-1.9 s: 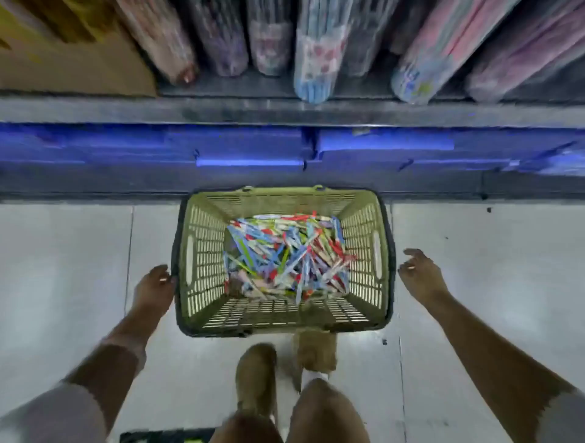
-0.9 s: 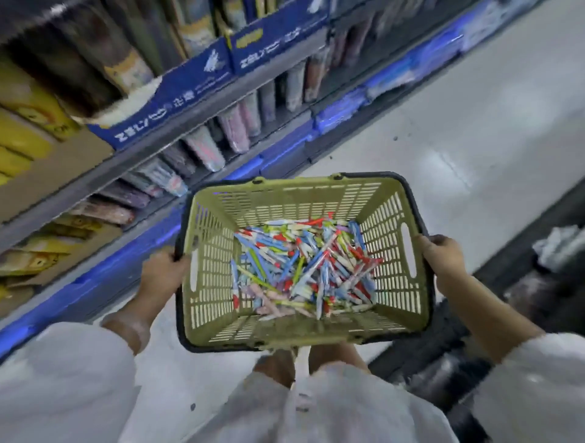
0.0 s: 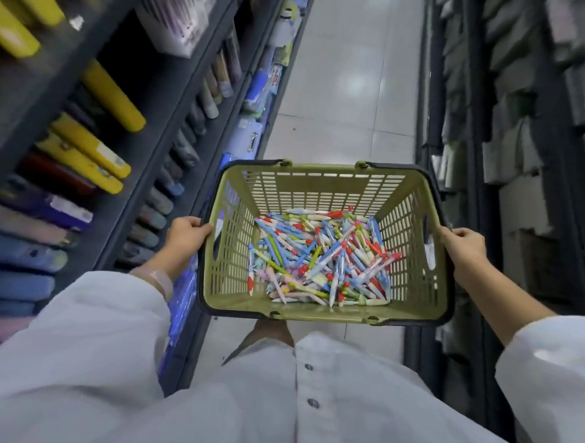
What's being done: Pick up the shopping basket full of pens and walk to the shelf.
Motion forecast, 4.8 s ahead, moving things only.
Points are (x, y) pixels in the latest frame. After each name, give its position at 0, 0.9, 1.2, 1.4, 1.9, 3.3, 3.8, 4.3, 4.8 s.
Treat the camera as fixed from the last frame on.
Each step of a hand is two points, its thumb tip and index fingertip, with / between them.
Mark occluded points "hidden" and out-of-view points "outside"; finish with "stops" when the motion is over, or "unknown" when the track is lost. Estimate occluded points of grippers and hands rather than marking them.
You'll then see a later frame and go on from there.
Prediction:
green shopping basket of pens: (325, 243) (370, 4) outside outside outside outside outside outside outside
left hand: (210, 225)/(202, 234) outside outside outside outside outside outside outside outside
right hand: (436, 227)/(437, 237) outside outside outside outside outside outside outside outside

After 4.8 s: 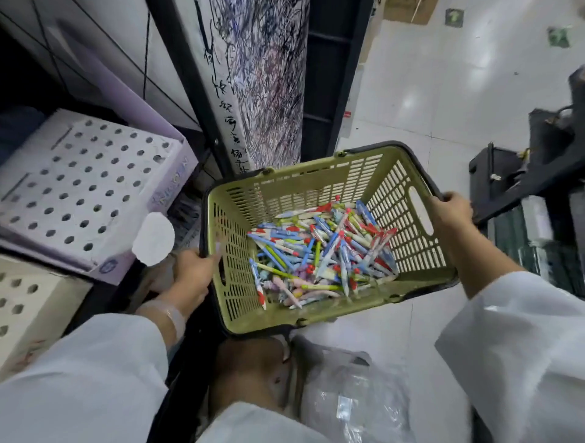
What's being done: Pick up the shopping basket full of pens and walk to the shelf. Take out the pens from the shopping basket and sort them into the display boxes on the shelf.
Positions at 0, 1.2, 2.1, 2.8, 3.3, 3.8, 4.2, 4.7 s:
green shopping basket of pens: (324, 241) (198, 328) stops
lime green pen: hidden hidden (273, 200) (190, 280) outside outside outside outside
blue and white pen with red ball top: hidden hidden hidden (165, 273) outside outside outside outside
blue and white pen with red ball top: hidden hidden hidden (206, 284) (58, 404) outside outside outside
blue and white pen with red ball top: hidden hidden (291, 219) (213, 293) (67, 418) outside outside outside
left hand: (222, 246)/(219, 259) (263, 226)/(265, 222) (267, 227)/(265, 224) (174, 246)/(198, 254) outside/(28, 364) outside outside outside
right hand: (430, 195)/(430, 199) (270, 242)/(271, 227) (280, 221)/(285, 225) (223, 291)/(237, 291) outside outside outside outside

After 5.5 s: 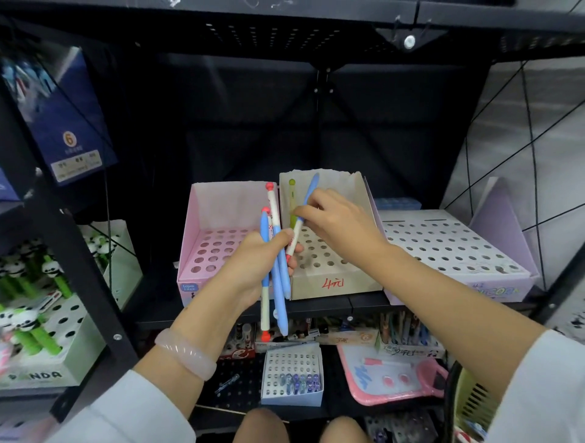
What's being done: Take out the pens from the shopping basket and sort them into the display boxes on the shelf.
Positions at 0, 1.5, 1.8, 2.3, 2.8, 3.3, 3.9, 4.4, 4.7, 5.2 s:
blue and white pen with red ball top: (303, 217) (318, 200) stops
blue and white pen with red ball top: (279, 239) (277, 239) (324, 192) (338, 190) (331, 204) stops
light blue pen with red and white tip: hidden hidden (282, 271) (283, 264) (274, 263) (278, 252) (249, 197) (212, 195) (204, 203) (205, 211)
blue and white pen with red ball top: (275, 272) (273, 273) (278, 263) (268, 258) (260, 254) (268, 250) (217, 273) (160, 280) (163, 289) (170, 285)
blue and white pen with red ball top: (265, 279) (262, 277) (268, 272) (262, 265) (259, 265) (267, 263) (209, 282) (152, 292) (151, 299) (154, 295)
left hand: (289, 226)/(294, 236) (287, 224)/(288, 240) (279, 223)/(288, 233) (271, 213)/(285, 223) (262, 214)/(282, 217) (257, 208)/(283, 211) (228, 223)/(234, 237) (161, 232)/(173, 246) (166, 242)/(182, 254) (176, 233)/(191, 248)
right hand: (315, 228)/(302, 214) (270, 221)/(271, 230) (331, 178)/(323, 185) (339, 181)/(343, 184) (333, 205)/(336, 205) (283, 249)/(266, 233) (247, 188)/(242, 192) (215, 178)/(213, 189) (207, 190)/(205, 196) (184, 202)/(181, 210)

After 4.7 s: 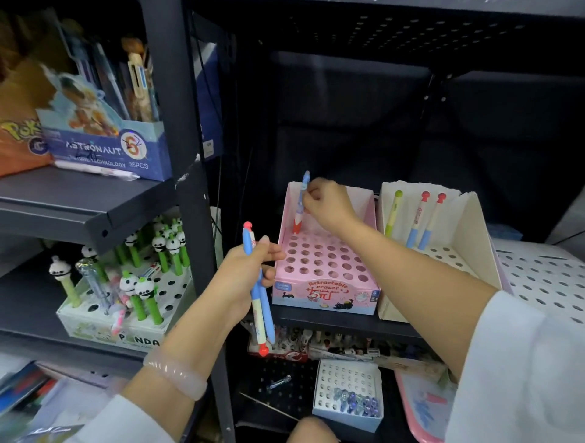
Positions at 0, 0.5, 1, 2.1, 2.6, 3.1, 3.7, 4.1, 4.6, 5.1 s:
blue and white pen with red ball top: (261, 283) (273, 281) (353, 256) (429, 219) (420, 227) stops
blue and white pen with red ball top: (255, 292) (266, 290) (331, 299) (382, 271) (381, 231) (442, 207) (432, 228) stops
left hand: (268, 237)/(281, 251) (284, 230)/(296, 248) (361, 246)/(369, 259) (367, 221)/(384, 237) (350, 210)/(366, 218) (392, 224)/(393, 217) (381, 254)/(382, 234) (464, 268)/(467, 245) outside outside
right hand: (305, 190)/(301, 195) (290, 200)/(284, 207) (358, 213)/(357, 218) (426, 222)/(428, 228) (435, 234)/(427, 228) (438, 209)/(428, 208) (434, 236)/(432, 243) (489, 263)/(477, 259) outside outside

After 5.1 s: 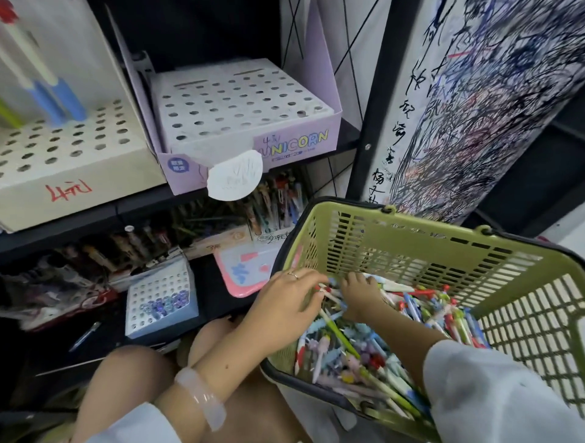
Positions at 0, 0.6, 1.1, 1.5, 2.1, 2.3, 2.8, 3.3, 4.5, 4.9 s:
blue and white pen with red ball top: hidden hidden (385, 227) (385, 209) (263, 194) (190, 175) (11, 77) (14, 63) (28, 64) (15, 66)
light blue pen with red and white tip: hidden hidden hidden hidden (247, 225) (170, 203) outside outside outside outside
pale blue unicorn pen: hidden (340, 290) (362, 208) (367, 189) (221, 185) (144, 174) outside outside outside outside
white pen with green clip: hidden hidden (376, 327) (323, 290) (235, 264) (169, 256) outside outside outside outside
left hand: (324, 285)/(333, 271) (323, 281)/(334, 270) (378, 289)/(364, 257) (345, 263)/(350, 271) (235, 211)/(259, 210) (170, 193)/(198, 176) outside outside outside outside
right hand: (341, 307)/(343, 278) (348, 294)/(351, 280) (353, 240)/(355, 231) (351, 211)/(350, 209) (230, 199)/(232, 196) (145, 186)/(159, 193) outside (9, 60)/(18, 86) (13, 83)/(45, 101) (17, 83)/(46, 96)

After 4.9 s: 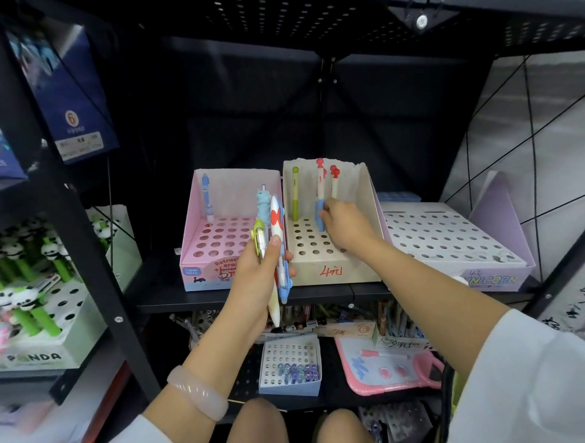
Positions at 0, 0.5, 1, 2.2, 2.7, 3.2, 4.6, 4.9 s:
light blue pen with red and white tip: (279, 247) (279, 251) (282, 252) (224, 179) (219, 196) (210, 184) stops
light blue pen with red and white tip: hidden hidden hidden (161, 218) (170, 223) (189, 228) (198, 201) (198, 201)
pale blue unicorn pen: (263, 216) (264, 220) (265, 218) (148, 205) (158, 209) (171, 202) (169, 211) (237, 192)
white pen with green clip: (267, 270) (268, 274) (265, 271) (156, 255) (161, 259) (168, 252) (156, 261) (211, 247)
left hand: (274, 233)/(281, 231) (275, 238)/(283, 238) (278, 232)/(285, 235) (168, 222)/(167, 216) (177, 228)/(177, 226) (177, 215)/(185, 214) (167, 228)/(175, 232) (222, 212)/(231, 211)
right hand: (321, 204)/(323, 210) (318, 219)/(325, 222) (292, 243)/(274, 226) (227, 161)/(230, 167) (223, 191)/(226, 196) (194, 192)/(180, 196) (199, 183)/(204, 182) (239, 174)/(233, 187)

